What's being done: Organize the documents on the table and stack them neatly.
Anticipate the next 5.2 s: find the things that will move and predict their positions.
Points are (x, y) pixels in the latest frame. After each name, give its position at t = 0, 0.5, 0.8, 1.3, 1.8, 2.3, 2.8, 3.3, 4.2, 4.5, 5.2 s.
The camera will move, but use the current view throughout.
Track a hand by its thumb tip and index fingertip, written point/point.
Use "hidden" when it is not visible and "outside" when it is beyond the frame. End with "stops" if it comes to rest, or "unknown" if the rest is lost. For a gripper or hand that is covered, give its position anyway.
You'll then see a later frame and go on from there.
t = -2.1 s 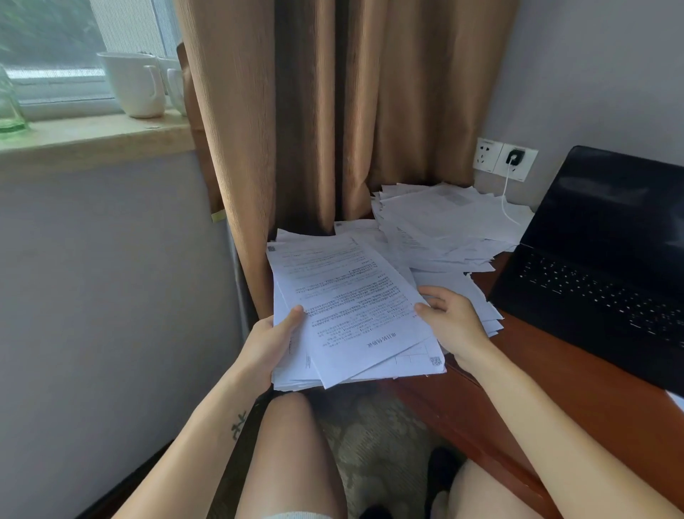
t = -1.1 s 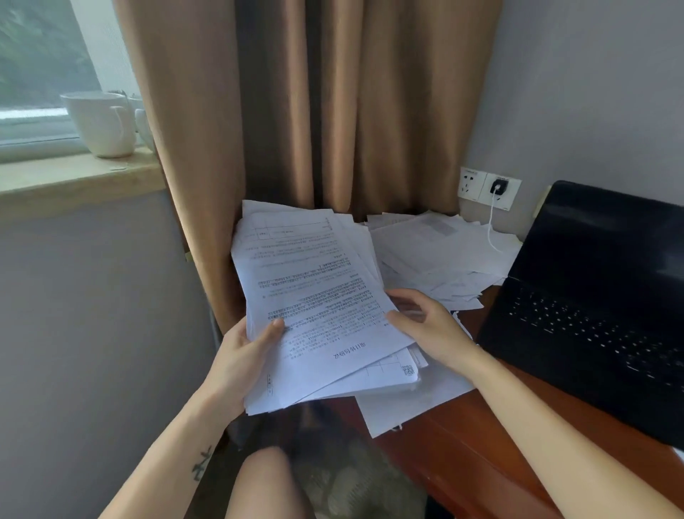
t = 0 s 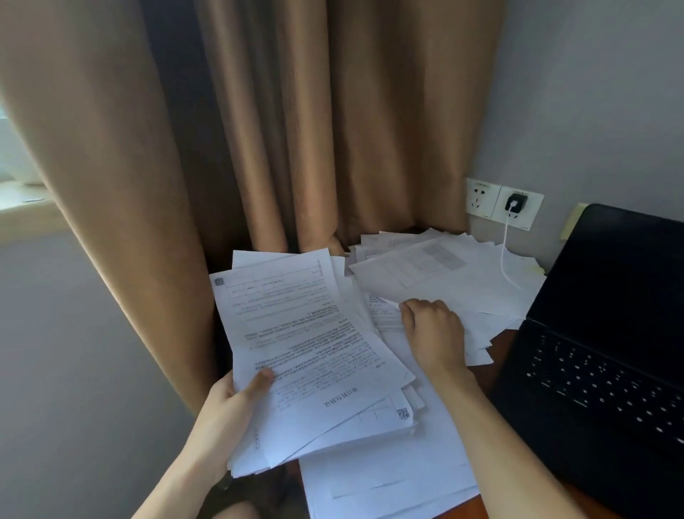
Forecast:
thick stack of documents: (310, 358) (309, 359) (308, 360) (308, 359) (269, 376) (278, 363) (273, 370) (282, 378) (288, 372) (311, 367) (306, 365)
sheets with a small printed table: (425, 275) (423, 277) (430, 281) (394, 281) (354, 335) (346, 357) (335, 363) (328, 379) (330, 364) (322, 345) (311, 343)
stamped sheets with yellow tab: hidden hidden hidden hidden (456, 361) (460, 366) (460, 366) (460, 366) (460, 366) (460, 366) (443, 368)
left hand: (273, 369)/(275, 364) (274, 371)/(275, 366) (272, 371)/(275, 366) (274, 372)/(276, 368) (262, 362)/(273, 371) (266, 381)/(273, 378) (250, 366)/(266, 371) (261, 388)/(270, 379) (263, 359)/(274, 373) (270, 358)/(277, 371) (272, 380)/(273, 392)
right hand: (406, 308)/(410, 321) (399, 314)/(416, 300) (413, 314)/(424, 304) (404, 317)/(407, 312) (363, 400)/(356, 394) (393, 393)/(373, 384) (389, 389)/(409, 356) (388, 388)/(381, 352) (382, 350)/(382, 346) (367, 332)/(368, 320) (432, 327)/(448, 362)

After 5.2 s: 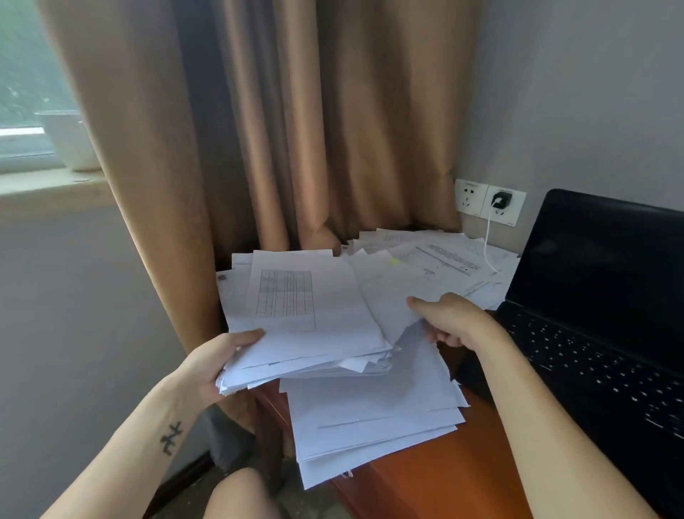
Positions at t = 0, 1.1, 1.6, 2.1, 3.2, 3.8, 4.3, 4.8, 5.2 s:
thick stack of documents: (299, 326) (296, 334) (296, 340) (296, 346) (308, 350) (298, 344) (297, 299) (348, 243) (350, 246)
stamped sheets with yellow tab: (398, 294) (448, 244) (407, 261) (320, 324) (314, 329) (295, 329) (303, 284) (365, 235) (368, 237)
right hand: (412, 299)/(427, 331) (491, 261)/(488, 248) (461, 263)/(453, 254) (370, 290)/(363, 275) (405, 300)/(400, 288) (346, 308)/(367, 278) (361, 294)/(361, 260) (413, 250)/(425, 209) (414, 250)/(430, 210)

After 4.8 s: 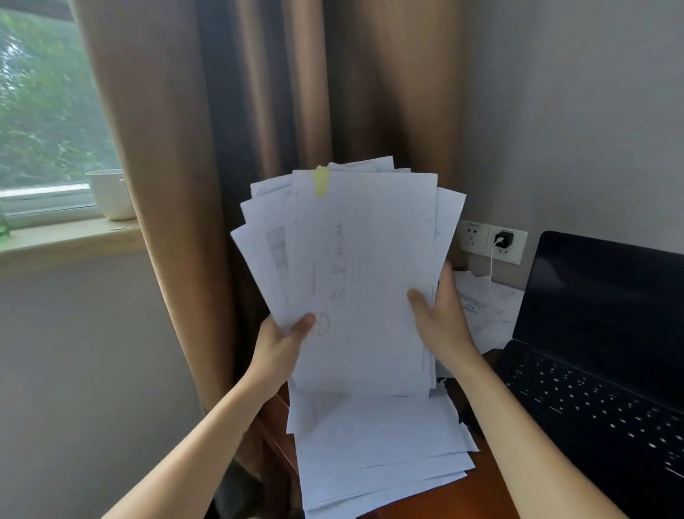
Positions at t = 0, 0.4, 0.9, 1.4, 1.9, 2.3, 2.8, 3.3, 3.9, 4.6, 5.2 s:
thick stack of documents: (353, 284) (354, 287) (353, 285) (353, 287) (358, 292) (357, 291) (360, 292) (359, 298) (358, 294) (296, 376) (241, 391)
stamped sheets with yellow tab: (361, 280) (362, 287) (360, 316) (353, 301) (355, 305) (352, 302) (357, 304) (357, 308) (353, 299) (293, 373) (238, 391)
blank sheet with ragged edge: (379, 428) (379, 428) (379, 428) (379, 428) (379, 428) (379, 428) (379, 428) (379, 428) (379, 428) (379, 428) (322, 388)
left hand: (311, 317)/(311, 302) (323, 308)/(306, 291) (305, 264)/(274, 247) (311, 252)/(264, 241) (324, 251)/(303, 239) (321, 249)/(286, 230) (378, 218)/(357, 170) (367, 221)/(348, 177) (319, 304)/(308, 308) (256, 397)/(256, 398) (204, 419)/(202, 424)
right hand: (414, 290)/(424, 251) (415, 290)/(427, 253) (411, 289)/(420, 253) (402, 292)/(422, 248) (402, 282)/(421, 255) (394, 293)/(415, 255) (396, 295)/(419, 253) (393, 300)/(392, 274) (392, 292)/(393, 276) (344, 349)/(335, 331) (326, 473)/(328, 401)

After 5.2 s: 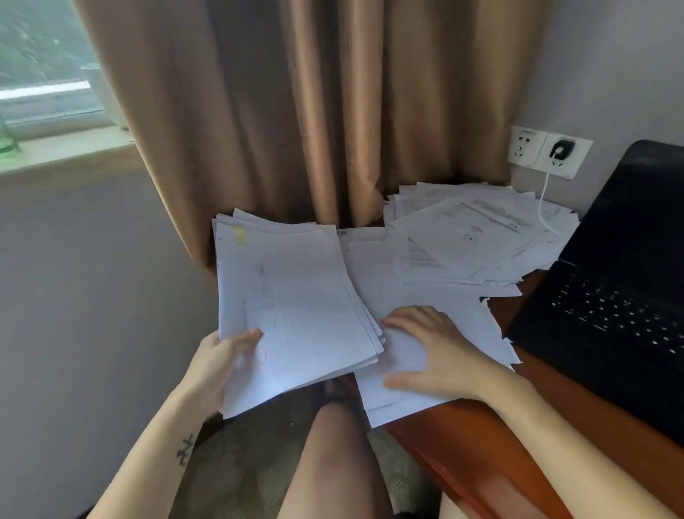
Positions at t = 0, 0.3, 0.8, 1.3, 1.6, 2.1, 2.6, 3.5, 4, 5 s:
thick stack of documents: (291, 308) (277, 315) (257, 346) (317, 349) (317, 357) (312, 359) (266, 345) (300, 358) (301, 366) (283, 356)
stamped sheets with yellow tab: (289, 308) (274, 315) (255, 346) (311, 350) hidden hidden hidden hidden hidden hidden
blank sheet with ragged edge: (433, 326) (429, 348) (436, 333) (398, 335) (294, 391) (287, 369) (249, 359) (231, 380) (200, 377) hidden
printed spreadsheet pages: hidden hidden (427, 399) (427, 399) (427, 399) (427, 399) (383, 353) (269, 416) (277, 386) (246, 379)
left hand: (261, 333)/(259, 336) (249, 343)/(247, 343) (227, 381)/(229, 375) (284, 369)/(284, 370) (248, 344)/(279, 350) (275, 367)/(270, 349) (227, 370)/(221, 344) (254, 369)/(255, 353) (261, 369)/(257, 350) (238, 378)/(235, 353)
right hand: (384, 380)/(378, 319) (382, 378)/(376, 323) (428, 302)/(452, 335) (388, 288)/(383, 308) (314, 349)/(304, 356) (363, 359)/(368, 316) (381, 376)/(384, 325) (357, 342)/(342, 352) (387, 354)/(427, 302) (376, 329)/(388, 295)

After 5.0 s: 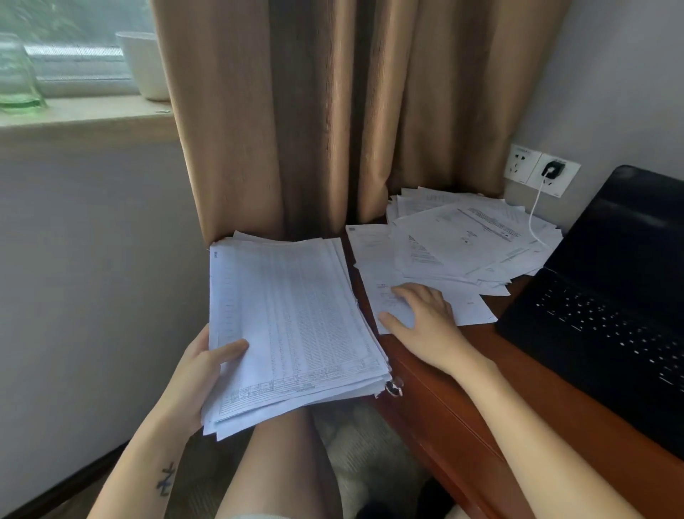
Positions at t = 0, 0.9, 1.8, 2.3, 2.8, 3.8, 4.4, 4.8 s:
thick stack of documents: (291, 330) (312, 292) (323, 300) (323, 302) (323, 304) stops
printed spreadsheet pages: (291, 323) (313, 283) (327, 294) (326, 295) (326, 295) hidden hidden hidden
printed form with round stamp: (465, 235) (463, 232) (422, 230) (421, 229) (424, 228) (333, 292) (335, 299) (324, 292)
left hand: (247, 346)/(246, 323) (273, 309)/(268, 281) (287, 315)/(285, 290) (288, 317)/(283, 292) (288, 318)/(283, 295) (273, 281)/(292, 290) (291, 307)/(288, 296) (286, 317)/(286, 299)
right hand: (380, 312)/(391, 283) (428, 265)/(451, 252) (432, 275)/(436, 253) (440, 268)/(439, 254) (453, 269)/(445, 256) (382, 351)/(364, 330) (422, 291)/(426, 271) (406, 278)/(396, 268)

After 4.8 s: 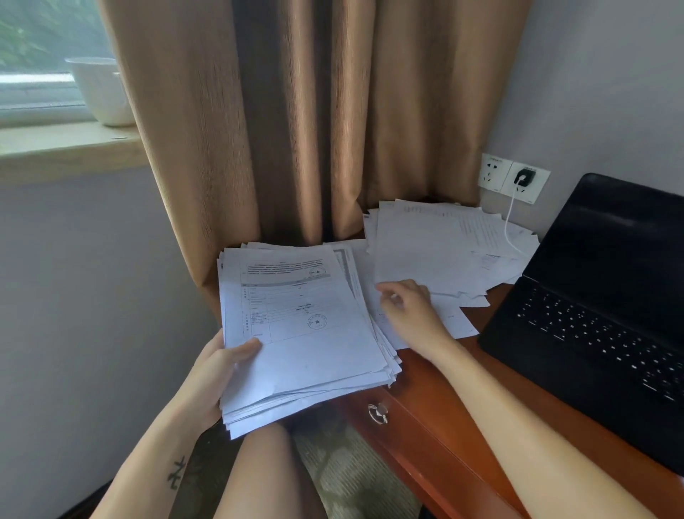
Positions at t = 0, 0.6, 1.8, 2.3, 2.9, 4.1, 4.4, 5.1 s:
thick stack of documents: (301, 334) (300, 333) (299, 336) (300, 339) (292, 339) (265, 344) (262, 346) (314, 330)
printed form with round stamp: (299, 319) (300, 319) (269, 323) (253, 328) hidden hidden hidden hidden
plain white sheet: (427, 248) (429, 249) (345, 296) (330, 318) (291, 333) (257, 347) (258, 348) (310, 329)
printed sheet with corner code: (444, 319) (444, 319) hidden hidden hidden (386, 310) (390, 294) (383, 260)
left hand: (260, 348)/(260, 328) (258, 348)/(258, 328) (260, 348)/(258, 326) (261, 337)/(261, 322) (249, 355)/(254, 336) (211, 353)/(220, 338) (210, 353)/(218, 339) (263, 335)/(267, 317)
right hand: (385, 297)/(375, 287) (394, 275)/(407, 267) (365, 329)/(371, 337) (378, 347)/(382, 313) (388, 327)/(396, 303) (359, 333)/(378, 297) (384, 313)/(386, 301) (400, 284)/(397, 289)

